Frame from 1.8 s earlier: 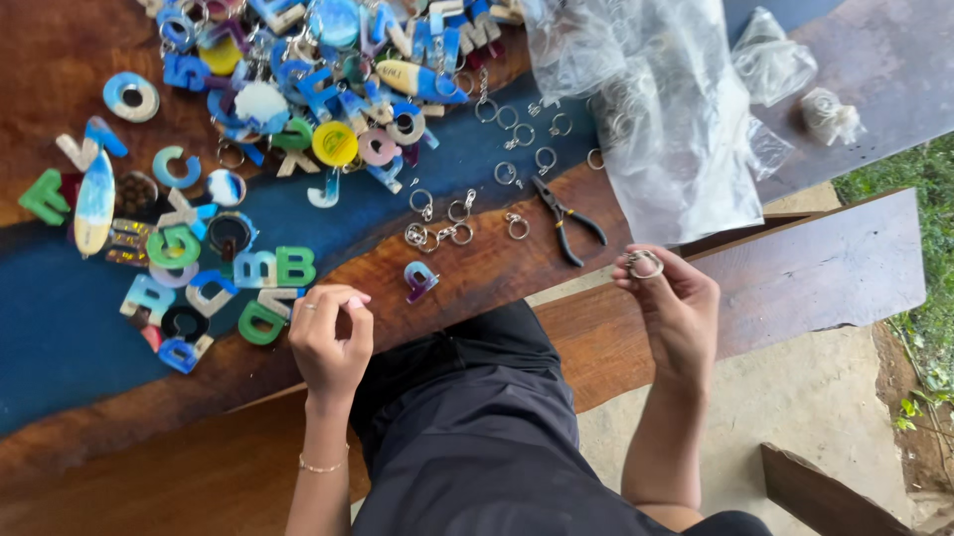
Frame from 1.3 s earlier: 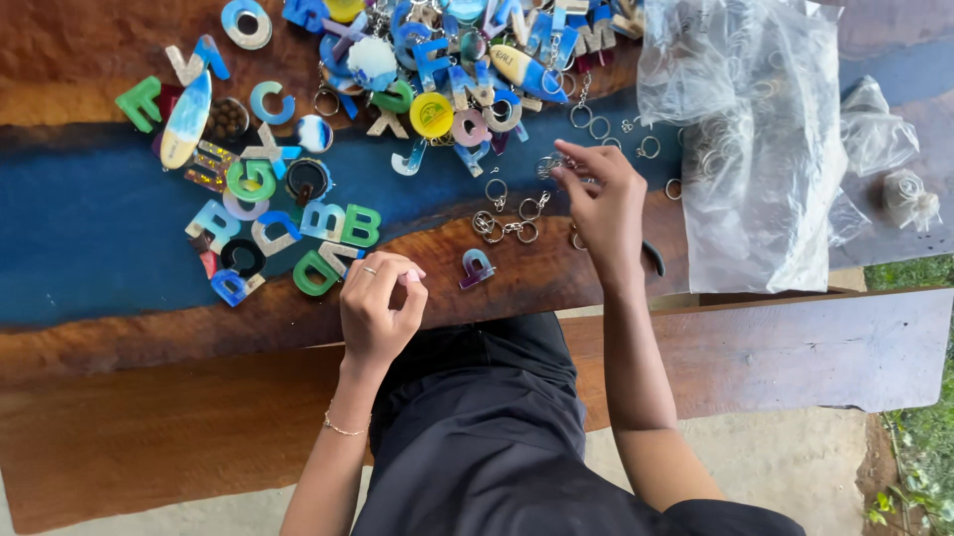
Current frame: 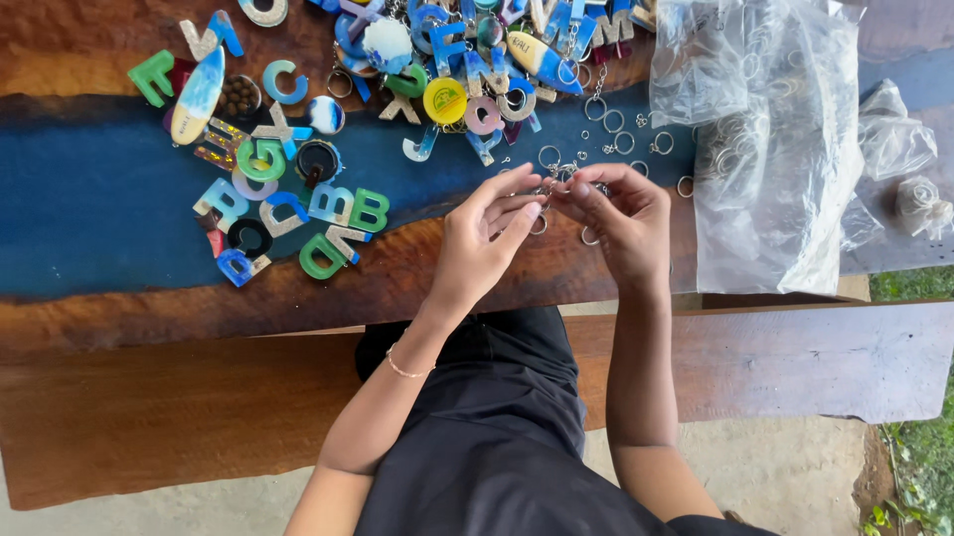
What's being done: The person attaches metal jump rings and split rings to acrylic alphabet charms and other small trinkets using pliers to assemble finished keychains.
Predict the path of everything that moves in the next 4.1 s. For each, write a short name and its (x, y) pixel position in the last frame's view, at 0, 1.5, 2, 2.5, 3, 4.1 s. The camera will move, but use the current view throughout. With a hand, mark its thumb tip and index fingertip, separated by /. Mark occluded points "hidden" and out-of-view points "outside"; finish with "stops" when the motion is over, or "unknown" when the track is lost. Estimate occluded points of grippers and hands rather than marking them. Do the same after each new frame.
needle-nose pliers: (651, 234) (651, 234) (651, 234) (651, 234) (651, 234) (569, 247)
metal key ring with chain: (552, 188) (477, 197) (467, 202) stops
left hand: (535, 209)/(532, 170) (475, 205)/(472, 188) (459, 205)/(459, 200) (521, 241)/(522, 233) (513, 240)/(508, 240) (504, 238)/(505, 240)
right hand: (577, 185)/(580, 176) (613, 161)/(614, 152) (584, 138)/(582, 137) (529, 226)/(552, 234) (612, 239)/(651, 241) (581, 266)/(581, 282)

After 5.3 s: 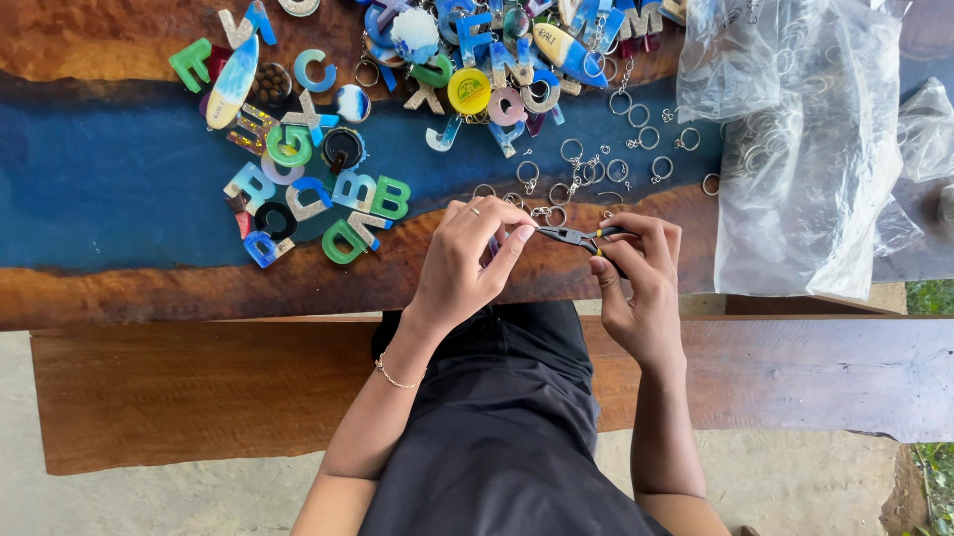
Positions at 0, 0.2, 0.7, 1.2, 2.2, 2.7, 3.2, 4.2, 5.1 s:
needle-nose pliers: (584, 241) (585, 241) (580, 245) (596, 241) (566, 261) (570, 265) (571, 256) (574, 255) (559, 256)
blue and purple letter charm: (493, 249) (493, 249) (493, 249) (500, 247) (519, 245) (527, 250) (512, 248) (518, 246) (503, 252)
metal key ring with chain: (484, 195) (484, 195) (484, 195) (484, 195) (484, 195) (484, 195) (484, 195) (479, 208) (491, 224)
left hand: (529, 226)/(529, 232) (530, 227)/(531, 233) (529, 230)/(533, 238) (517, 259)/(504, 229) (512, 253)/(516, 246) (517, 256)/(520, 251) (519, 267)/(515, 251) (478, 209)/(478, 202) (497, 213)/(499, 207)
right hand: (594, 251)/(598, 270) (593, 251)/(596, 262) (591, 256)/(600, 266) (603, 251)/(605, 261) (579, 270)/(578, 291) (580, 276)/(584, 296) (581, 265)/(584, 277) (586, 264)/(588, 278) (572, 264)/(571, 278)

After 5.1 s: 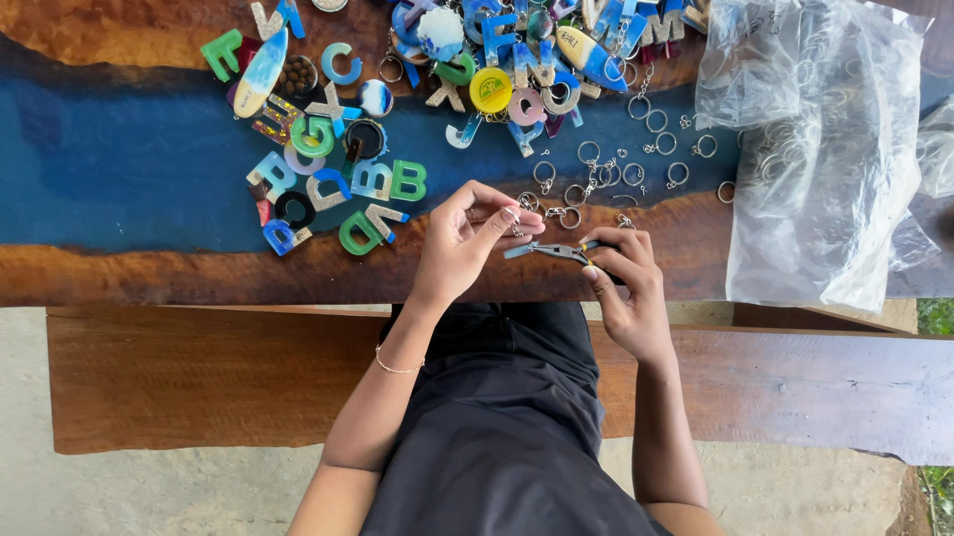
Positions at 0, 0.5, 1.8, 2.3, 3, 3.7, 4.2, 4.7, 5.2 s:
needle-nose pliers: (575, 255) (568, 256) (586, 239) (577, 242) (572, 240) (573, 241) (571, 242) (606, 231) (596, 233)
blue and purple letter charm: (519, 250) (510, 250) (532, 231) hidden hidden (528, 238) (527, 238) (520, 72) hidden
metal key ring with chain: (510, 220) (515, 214) (520, 224) (529, 228) (525, 225) (529, 225) (527, 225) hidden hidden
left hand: (516, 210)/(518, 205) (516, 203)/(521, 201) (514, 233)/(520, 213) (532, 230)/(530, 227) (527, 225)/(527, 225) (529, 227)/(532, 227) (526, 226)/(529, 229) (518, 51)/(517, 55) outside
right hand: (588, 264)/(585, 278) (578, 264)/(579, 281) (598, 252)/(597, 270) (586, 252)/(588, 267) (579, 257)/(580, 265) (582, 257)/(583, 267) (575, 256)/(579, 266) (614, 248)/(597, 264) (607, 254)/(595, 262)

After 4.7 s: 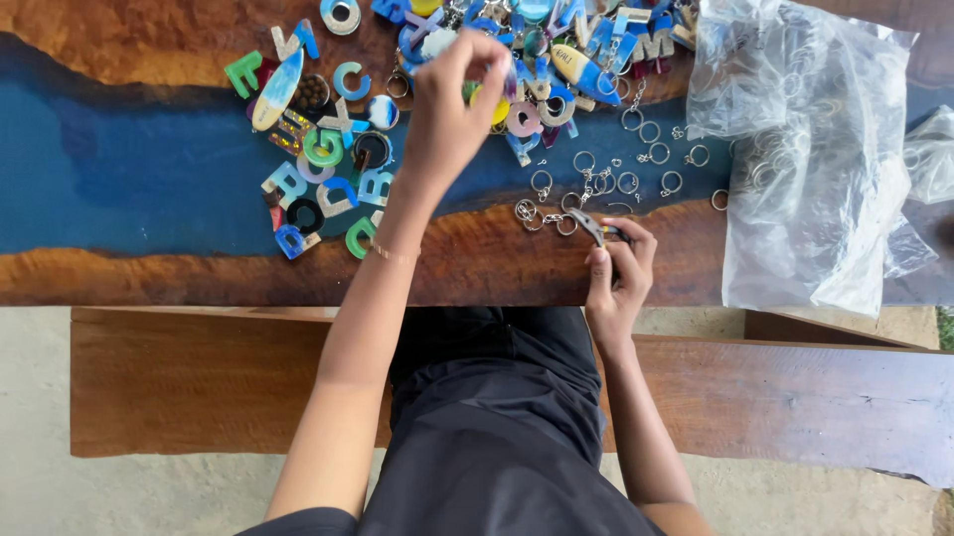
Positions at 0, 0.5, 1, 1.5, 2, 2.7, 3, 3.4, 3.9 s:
needle-nose pliers: (595, 231) (585, 233) (578, 231) stops
blue and cream surfboard charm: (277, 89) (277, 89) (277, 89) (273, 84) (272, 85) (213, 123) (231, 126) (229, 127) (223, 129)
red and black fin-shaped charm: (274, 213) (274, 213) (274, 213) (274, 213) (274, 213) (274, 213) (274, 213) (274, 213) (261, 199)
left hand: (507, 62)/(507, 66) outside (451, 92)/(435, 94) (266, 106)/(247, 66) (258, 120)/(247, 128) (179, 141)/(151, 130) (204, 154)/(193, 152) (241, 175)/(229, 185) (267, 207)/(253, 184)
right hand: (602, 246)/(588, 264) (595, 252)/(585, 262) (586, 249)/(575, 262) stops

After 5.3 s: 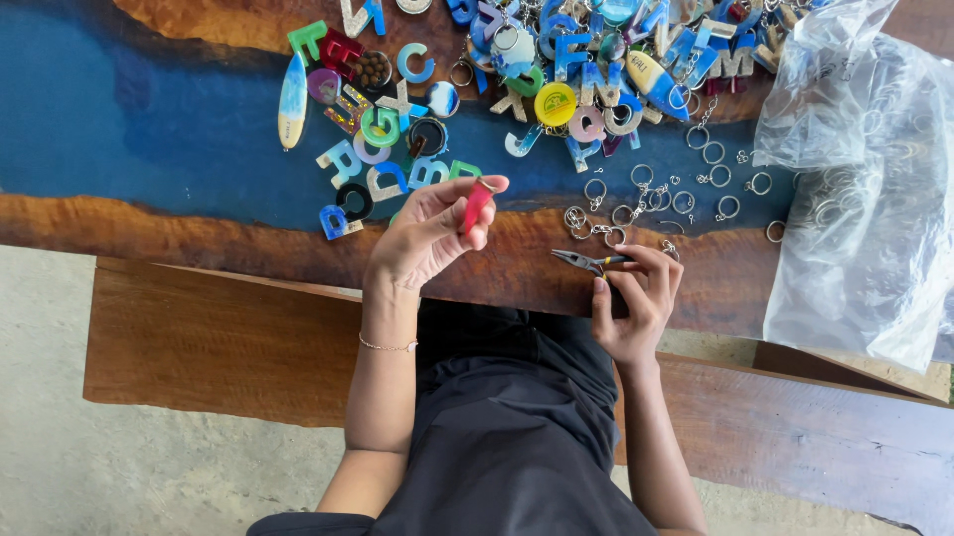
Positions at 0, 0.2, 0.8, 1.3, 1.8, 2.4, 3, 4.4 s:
needle-nose pliers: (592, 265) (588, 267) (586, 265) (587, 266) (587, 266) (586, 266) (587, 265) (701, 261)
red and black fin-shaped charm: (475, 207) (485, 209) (486, 199) (337, 153) (327, 142) stops
blue and cream letter P charm: (338, 223) (338, 223) (338, 223) (339, 224) (339, 225) (343, 205) (368, 170) (378, 164)
green letter D charm: (409, 225) (409, 225) (409, 225) (409, 225) (409, 225) (409, 225) (409, 225) (554, 259)
left hand: (470, 205)/(498, 183) (480, 209)/(506, 181) (499, 224)/(486, 187) (341, 164)/(333, 144) (344, 244)/(323, 209) (346, 224)/(342, 181) (369, 184)/(360, 146) (562, 247)/(561, 241)
right hand: (598, 276)/(601, 282) (594, 275)/(598, 281) (593, 275)/(598, 281) (593, 275)/(597, 281) (593, 275)/(597, 283) (592, 275)/(597, 283) (593, 274)/(598, 282) (706, 274)/(690, 289)

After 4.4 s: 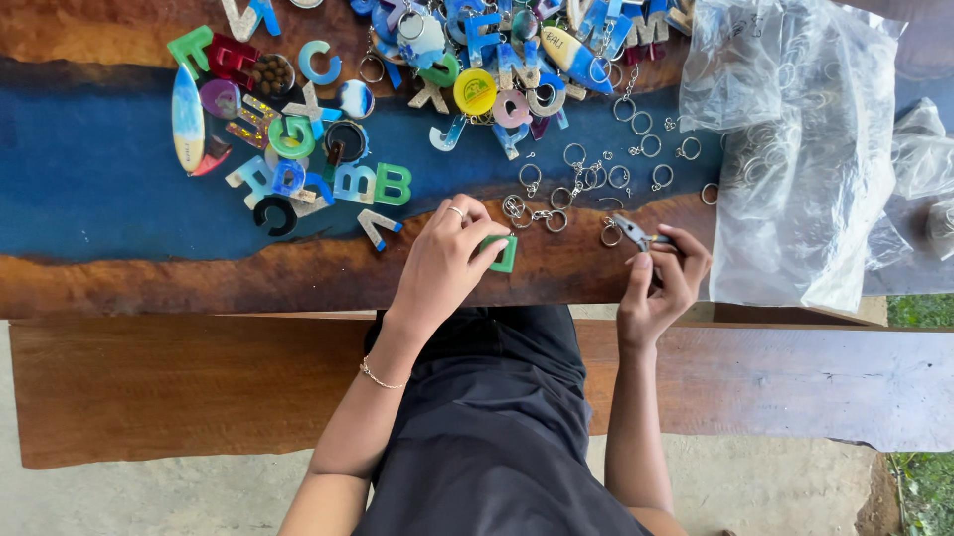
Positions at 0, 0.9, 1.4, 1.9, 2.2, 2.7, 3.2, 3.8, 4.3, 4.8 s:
needle-nose pliers: (639, 238) (668, 226) (664, 225) (625, 243) (610, 239) (605, 242) (591, 246) (588, 244) (586, 247) (584, 251)
metal key ring with chain: (574, 155) (581, 156) (579, 157) (551, 203) (545, 207) (546, 220) (541, 223) (543, 224) (539, 227) (534, 230)
left hand: (502, 242)/(500, 236) (560, 175)/(570, 164) (566, 166)/(567, 162) (538, 207)/(545, 207) (530, 213)/(538, 213) (531, 223)/(531, 186) (536, 225)/(532, 234) (538, 227)/(540, 230) (536, 232)/(534, 241) (531, 234)/(529, 246)
right hand: (645, 251)/(633, 267) (674, 239)/(651, 256) (673, 242)/(649, 261) (635, 259)/(614, 271) (619, 259)/(602, 264) (611, 258)/(602, 268) (598, 258)/(600, 269) (597, 259)/(588, 269) (592, 259)/(595, 264) (588, 264)/(597, 266)

